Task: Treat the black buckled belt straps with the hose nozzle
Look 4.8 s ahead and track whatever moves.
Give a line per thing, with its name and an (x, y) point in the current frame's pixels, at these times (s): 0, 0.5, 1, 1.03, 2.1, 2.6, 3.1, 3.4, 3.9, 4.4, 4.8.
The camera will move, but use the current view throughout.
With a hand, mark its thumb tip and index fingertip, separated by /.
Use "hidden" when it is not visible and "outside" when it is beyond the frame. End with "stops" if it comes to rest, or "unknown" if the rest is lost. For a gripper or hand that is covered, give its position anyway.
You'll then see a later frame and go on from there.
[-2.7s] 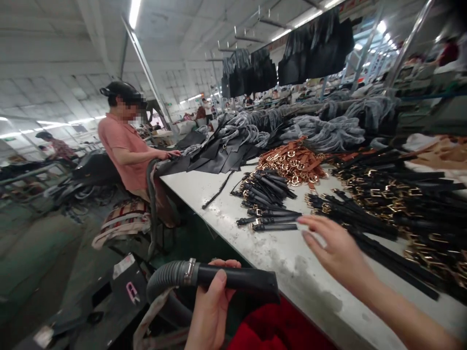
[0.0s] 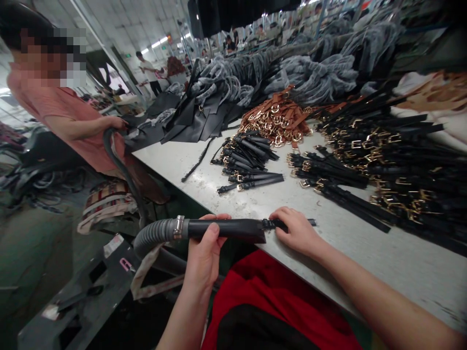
black hose nozzle: (225, 229) (255, 217) (241, 217) (236, 218) (233, 225) (216, 243) (238, 220) (239, 216) (240, 220) (250, 214) (227, 226)
left hand: (216, 223)/(213, 217) (249, 211)/(239, 207) (240, 211)/(232, 207) (234, 211)/(227, 207) (220, 223)/(216, 218) (201, 240)/(200, 231) (228, 216)/(224, 212) (223, 210)/(221, 208) (224, 214)/(222, 211) (257, 208)/(250, 204) (217, 219)/(214, 214)
right hand: (280, 228)/(271, 222) (282, 227)/(277, 223) (283, 227)/(277, 223) (284, 227)/(276, 223) (284, 227)/(276, 222) (280, 225)/(278, 222) (279, 220)/(274, 217) (279, 220)/(273, 216) (282, 218)/(275, 216) (287, 218)/(279, 207) (281, 218)/(277, 217)

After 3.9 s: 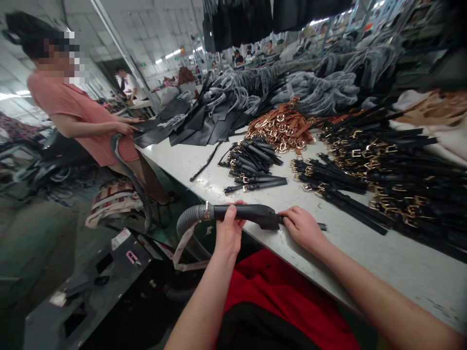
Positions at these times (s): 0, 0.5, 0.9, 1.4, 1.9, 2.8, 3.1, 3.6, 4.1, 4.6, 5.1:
black hose nozzle: (246, 214) (256, 208) (235, 218) (238, 232) (273, 222) (237, 224) (222, 230) (213, 224) (208, 226) (238, 224) (256, 222)
black buckled strap: (296, 223) (295, 221) (295, 221) (295, 233) (305, 233) (291, 232) (295, 227) hidden hidden hidden hidden
black buckled strap: (265, 185) (265, 185) (265, 185) (265, 185) (265, 185) (265, 185) (265, 185) (265, 185) (280, 226) (291, 238) (296, 236)
left hand: (232, 207)/(229, 206) (262, 202)/(255, 199) (226, 211)/(223, 208) (230, 225)/(226, 220) (264, 214)/(256, 210) (226, 215)/(224, 213) (208, 223)/(207, 219) (200, 217)/(201, 215) (196, 221)/(196, 218) (239, 216)/(233, 213) (247, 215)/(241, 211)
right hand: (284, 217)/(278, 216) (289, 218)/(282, 207) (283, 218)/(280, 217) (290, 234)/(284, 226) (297, 232)/(290, 223) (293, 232)/(290, 225) (298, 232)/(301, 224) (282, 194)/(277, 187) (275, 226)/(273, 223) (284, 236)/(280, 233) (286, 235)/(282, 233)

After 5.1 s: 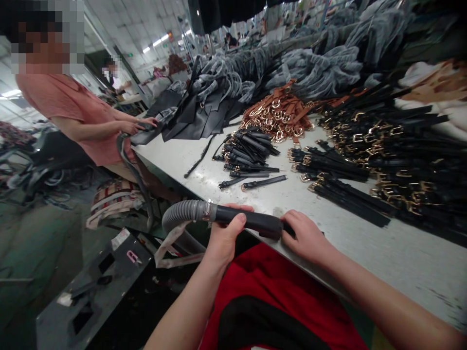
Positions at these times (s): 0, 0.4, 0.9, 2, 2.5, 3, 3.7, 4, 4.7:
black hose nozzle: (248, 221) (245, 219) (227, 220) (218, 236) (245, 231) (260, 227) (219, 240) (241, 238) (245, 235)
black buckled strap: (293, 229) (290, 230) (288, 228) (299, 235) (306, 235) (304, 233) (300, 235) (305, 235) (306, 234)
left hand: (238, 214)/(232, 209) (242, 214)/(236, 209) (224, 213)/(220, 209) (210, 230)/(209, 223) (236, 225)/(231, 220) (261, 221)/(250, 215) (204, 233)/(203, 227) (228, 232)/(224, 226) (241, 230)/(233, 222)
right hand: (283, 230)/(279, 228) (283, 229)/(279, 227) (284, 230)/(279, 227) (290, 239)/(285, 231) (291, 237)/(287, 232) (296, 235)/(288, 219) (296, 235)/(288, 228) (295, 238)/(288, 232) (296, 237)/(289, 232)

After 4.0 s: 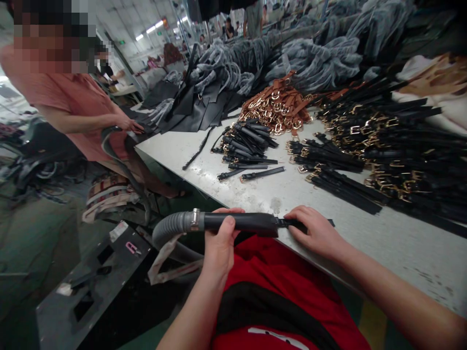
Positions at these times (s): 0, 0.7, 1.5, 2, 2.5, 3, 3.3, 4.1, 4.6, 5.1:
black hose nozzle: (240, 224) (245, 220) (221, 220) (201, 224) (203, 218) (204, 220) (238, 203) (261, 203) (245, 203) (248, 202)
black buckled strap: (301, 224) (303, 223) (295, 223) (315, 195) hidden hidden hidden hidden hidden hidden
black buckled strap: (263, 173) (263, 173) (263, 173) (263, 173) (256, 176) (281, 210) (287, 211) (296, 213) (288, 213) (290, 213)
left hand: (228, 218)/(224, 214) (241, 215)/(232, 209) (211, 213)/(207, 210) (192, 217)/(192, 214) (190, 211)/(191, 209) (190, 213)/(191, 210) (226, 197)/(222, 196) (251, 196)/(243, 193) (239, 197)/(232, 194) (245, 193)/(237, 191)
right hand: (291, 226)/(284, 221) (292, 225)/(286, 221) (293, 224)/(293, 222) (322, 198)/(312, 196) (269, 177)/(263, 173) (280, 211)/(275, 208) (281, 213)/(275, 210) (286, 209)/(275, 202) (280, 215)/(272, 208) (287, 212)/(277, 202)

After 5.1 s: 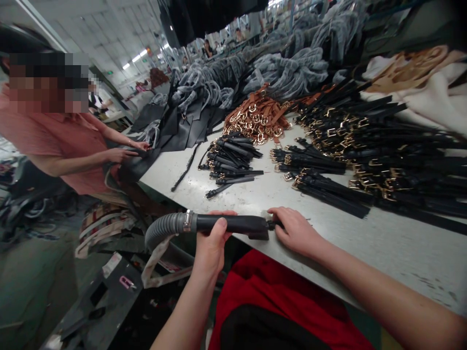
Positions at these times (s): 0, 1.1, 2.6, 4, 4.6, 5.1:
black hose nozzle: (231, 226) (190, 261) (196, 257) (259, 230) (225, 241) (231, 231)
black buckled strap: (282, 226) (285, 232) (284, 231) (301, 233) (289, 233) (292, 233)
left hand: (226, 218)/(220, 215) (176, 258)/(177, 249) (183, 254)/(184, 245) (252, 226)/(242, 219) (219, 234)/(215, 227) (223, 224)/(218, 219)
right hand: (279, 225)/(268, 215) (273, 237)/(267, 228) (278, 230)/(276, 224) (293, 230)/(288, 230) (288, 235)/(282, 229) (288, 235)/(285, 231)

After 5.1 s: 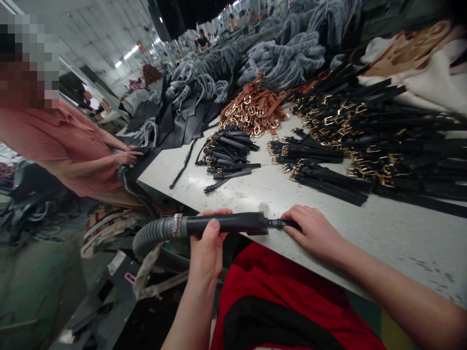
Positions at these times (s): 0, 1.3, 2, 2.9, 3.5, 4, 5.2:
black hose nozzle: (226, 225) (176, 255) (179, 251) (167, 272) (185, 267) (194, 252) (207, 247)
black buckled strap: hidden hidden hidden (247, 190) (288, 214) (284, 216) (291, 216)
left hand: (218, 218)/(213, 214) (162, 250)/(167, 245) (162, 247)/(169, 242) (148, 269)/(157, 261) (166, 265)/(172, 254) (178, 251)/(182, 242) (189, 245)/(193, 236)
right hand: (285, 227)/(282, 223) (324, 169)/(326, 164) (295, 172)/(300, 153) (257, 191)/(258, 193) (264, 218)/(264, 211) (276, 220)/(269, 211) (279, 219)/(268, 214)

